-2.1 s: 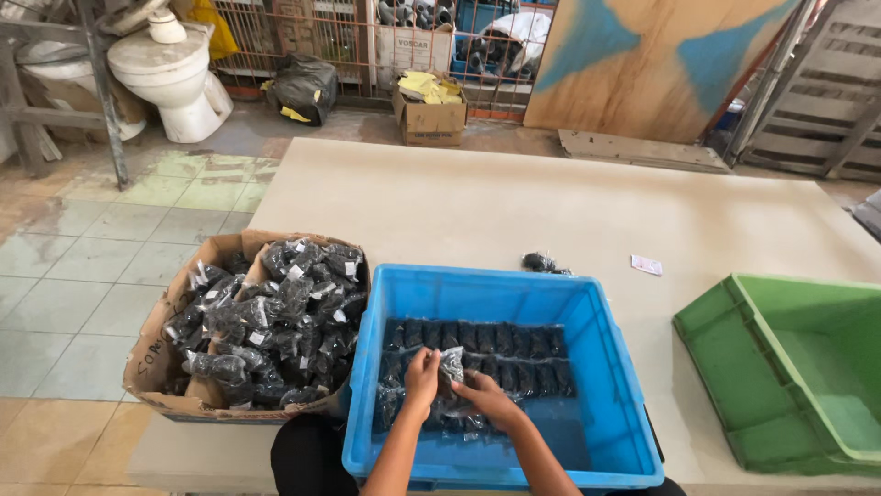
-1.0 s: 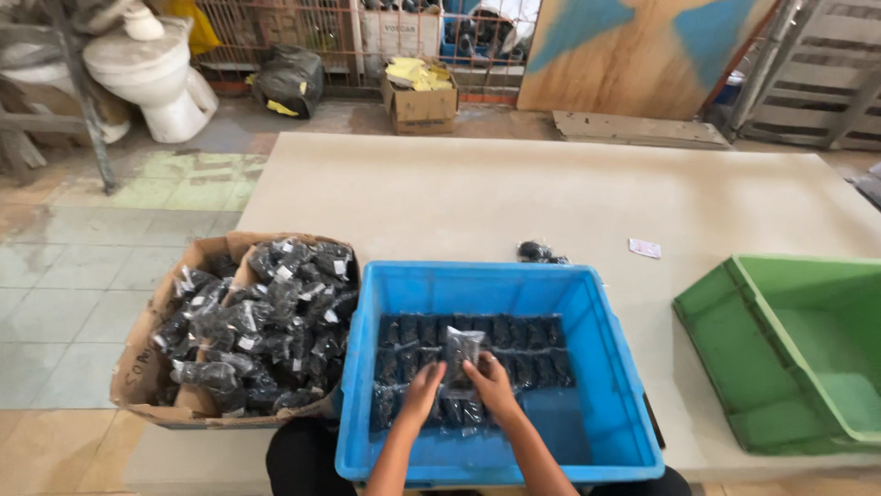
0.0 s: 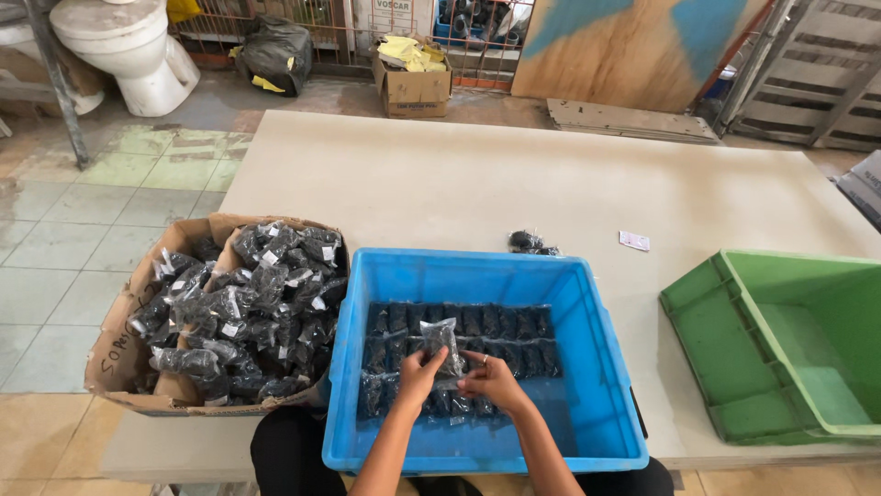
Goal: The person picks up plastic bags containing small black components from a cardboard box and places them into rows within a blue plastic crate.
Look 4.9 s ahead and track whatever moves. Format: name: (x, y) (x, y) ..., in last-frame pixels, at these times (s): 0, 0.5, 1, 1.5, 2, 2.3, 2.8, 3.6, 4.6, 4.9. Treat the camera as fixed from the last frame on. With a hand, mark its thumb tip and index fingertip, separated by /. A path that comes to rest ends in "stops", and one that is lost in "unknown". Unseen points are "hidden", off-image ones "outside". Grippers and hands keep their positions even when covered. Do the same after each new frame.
small clear bag of black components: (440, 346) (449, 357) (447, 358) (442, 362) (430, 371) (431, 366) (431, 362) (444, 364) (526, 367) (524, 372)
left hand: (450, 353)/(450, 357) (460, 379)/(456, 373) (458, 382)/(448, 389) (456, 361)/(439, 351) (423, 357)/(436, 356) (427, 351)/(426, 344) (431, 358)/(430, 355) (457, 384)/(448, 362) (549, 404)/(545, 374) (534, 418)/(531, 389)
right hand: (456, 390)/(461, 357) (456, 359)/(452, 367) (456, 362)/(449, 356) (444, 379)/(447, 365) (435, 403)/(433, 381) (436, 397)/(433, 384) (454, 402)/(443, 377) (449, 403)/(459, 357) (516, 383)/(514, 355) (522, 392)/(516, 361)

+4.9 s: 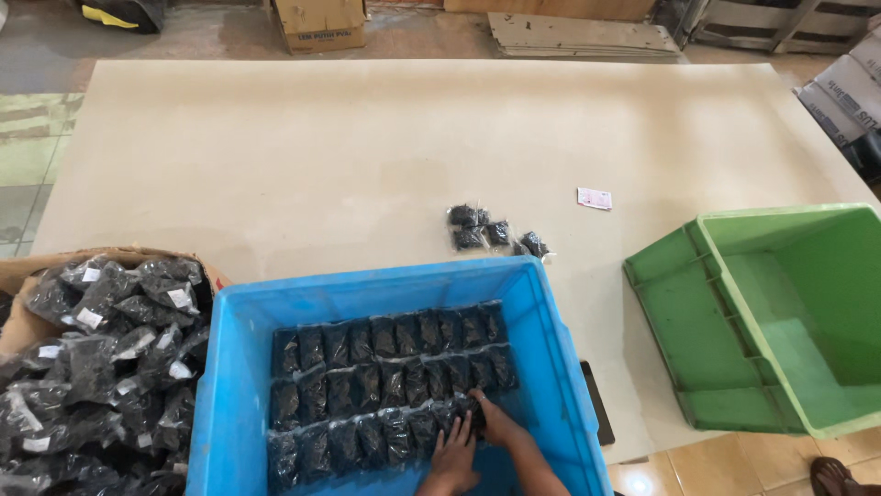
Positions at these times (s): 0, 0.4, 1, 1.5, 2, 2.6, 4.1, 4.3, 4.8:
small clear bag of black components: outside outside outside outside outside (235, 427) (391, 425) (389, 425) (385, 440)
left hand: (483, 484)/(480, 434) (463, 443)/(458, 412) outside/(143, 463) outside outside outside/(141, 474) outside/(370, 495) outside/(378, 495) outside/(382, 491)
right hand: (470, 434)/(461, 392) (450, 435)/(433, 383) outside/(105, 458) outside outside (213, 484)/(215, 452) (403, 436)/(407, 444) (397, 431)/(403, 436) (377, 458)/(384, 464)

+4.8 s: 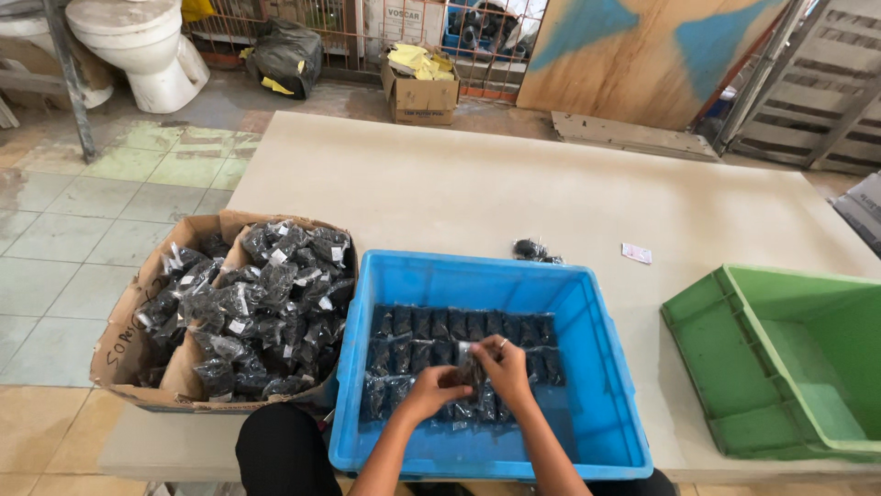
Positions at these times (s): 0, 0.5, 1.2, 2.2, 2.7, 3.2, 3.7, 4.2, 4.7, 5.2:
left hand: (474, 396)/(474, 386) (474, 405)/(467, 377) (468, 412)/(462, 385) (462, 386)/(462, 376) (466, 380)/(462, 365) (468, 388)/(460, 375) (460, 377)/(455, 365) (457, 382)/(452, 371) (464, 402)/(460, 381) (462, 382)/(461, 376)
right hand: (477, 355)/(480, 361) (459, 388)/(465, 368) (455, 386)/(465, 352) (462, 384)/(459, 365) (472, 370)/(466, 363) (476, 372)/(470, 373) (463, 392)/(456, 381) (451, 407)/(451, 379) (455, 414)/(462, 371) (454, 411)/(460, 373)

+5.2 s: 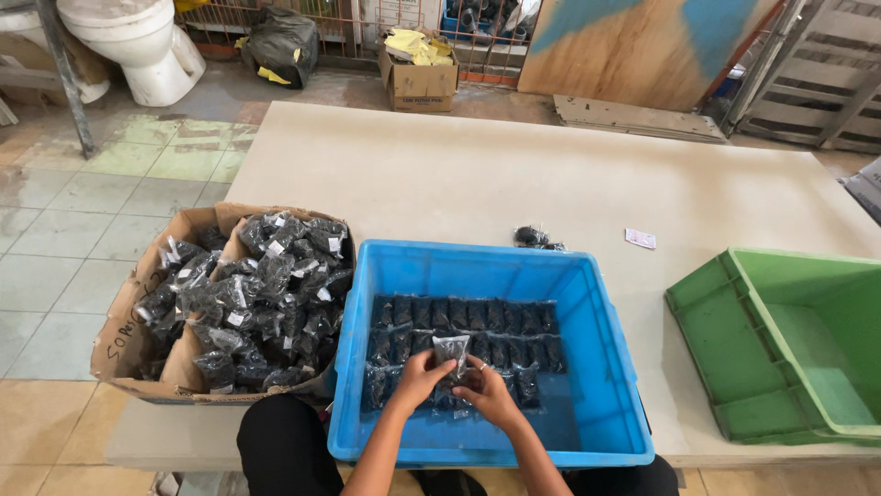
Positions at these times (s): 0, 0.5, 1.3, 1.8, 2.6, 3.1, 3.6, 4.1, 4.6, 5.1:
small clear bag of black components: (450, 355) (454, 365) (456, 363) (436, 355) (448, 352) (449, 364) (530, 344) (566, 349) (559, 353) (553, 349)
left hand: (459, 367)/(458, 361) (466, 380)/(462, 372) (459, 376)/(457, 364) (441, 352)/(441, 353) (453, 358)/(437, 351) (444, 359)/(452, 358) (526, 387)/(529, 361) (569, 387)/(569, 369) (549, 419)/(559, 386) (545, 416)/(546, 382)
right hand: (451, 395)/(457, 358) (459, 371)/(470, 381) (460, 370)/(466, 383) (460, 383)/(453, 365) (454, 382)/(465, 370) (449, 411)/(455, 357) (513, 391)/(520, 341) (545, 399)/(547, 351) (544, 383)/(543, 362) (551, 378)/(541, 360)

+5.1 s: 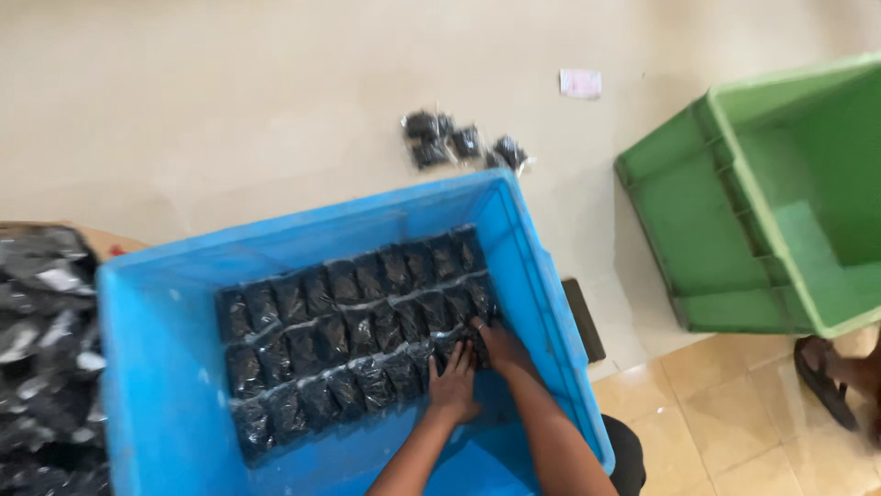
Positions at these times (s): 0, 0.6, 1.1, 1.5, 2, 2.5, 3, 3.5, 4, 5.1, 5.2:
small clear bag of black components: (474, 342) hidden hidden hidden hidden hidden (470, 409) stops
small clear bag of black components: hidden hidden outside outside outside (213, 429) (302, 440) (271, 450) (264, 441) (283, 481) (276, 477)
left hand: (481, 413)/(478, 358) (305, 443)/(293, 407) outside outside outside (153, 460)/(165, 431) (257, 456)/(262, 440) (257, 484)/(253, 458) (261, 484)/(235, 445) outside/(300, 480) outside/(296, 467)
right hand: (484, 347)/(468, 322) (325, 421)/(295, 372) outside outside outside (276, 421)/(274, 421) (314, 464)/(323, 448) (322, 477)/(326, 435) (326, 446)/(329, 425) (267, 474)/(282, 479) (282, 454)/(277, 447)

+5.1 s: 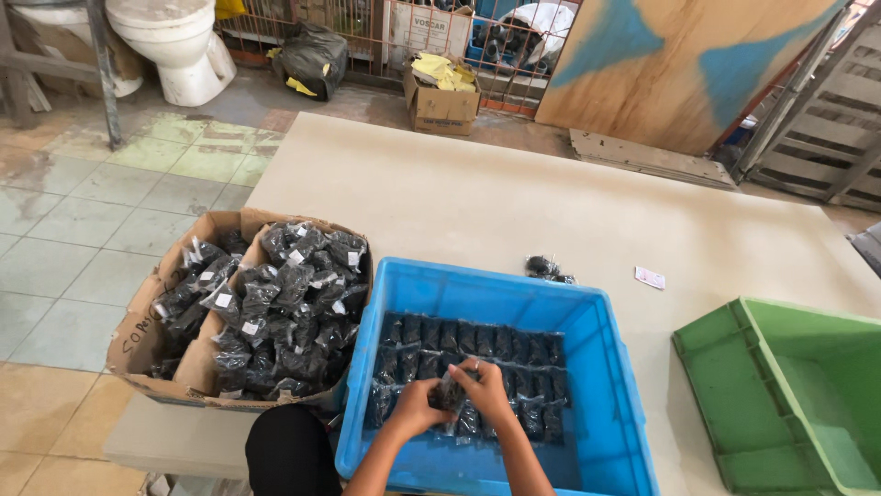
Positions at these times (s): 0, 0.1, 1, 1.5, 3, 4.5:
small clear bag of black components: (452, 389) (447, 386) (480, 364) (462, 372) (449, 387) (590, 409)
left hand: (461, 423)/(454, 399) (462, 423)/(456, 389) (460, 404)/(457, 411) (470, 388)/(466, 380) (459, 382)/(462, 382) (591, 440)/(597, 397)
right hand: (452, 375)/(454, 386) (461, 368)/(453, 370) (475, 394)/(482, 382) (458, 413)/(470, 391) (463, 417)/(459, 401) (584, 441)/(582, 432)

